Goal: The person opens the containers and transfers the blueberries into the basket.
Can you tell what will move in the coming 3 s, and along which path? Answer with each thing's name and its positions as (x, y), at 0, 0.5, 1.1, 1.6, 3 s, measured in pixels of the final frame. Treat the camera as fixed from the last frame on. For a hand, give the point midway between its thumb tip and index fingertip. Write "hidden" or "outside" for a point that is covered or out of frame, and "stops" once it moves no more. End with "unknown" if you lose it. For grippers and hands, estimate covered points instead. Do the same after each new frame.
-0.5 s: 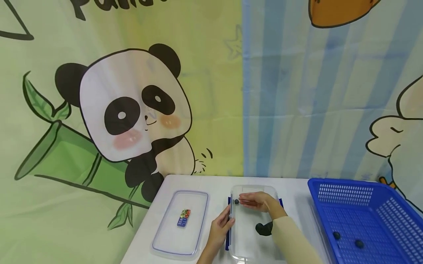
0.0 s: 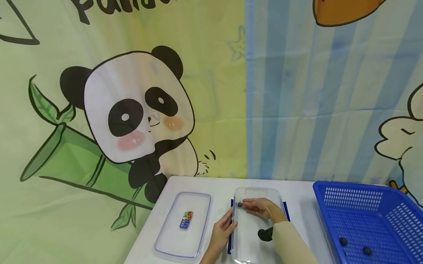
dark blueberry: (240, 205) (239, 205) (241, 200) (271, 194) (370, 241)
right hand: (243, 204) (239, 205) (242, 199) (271, 194) (374, 241)

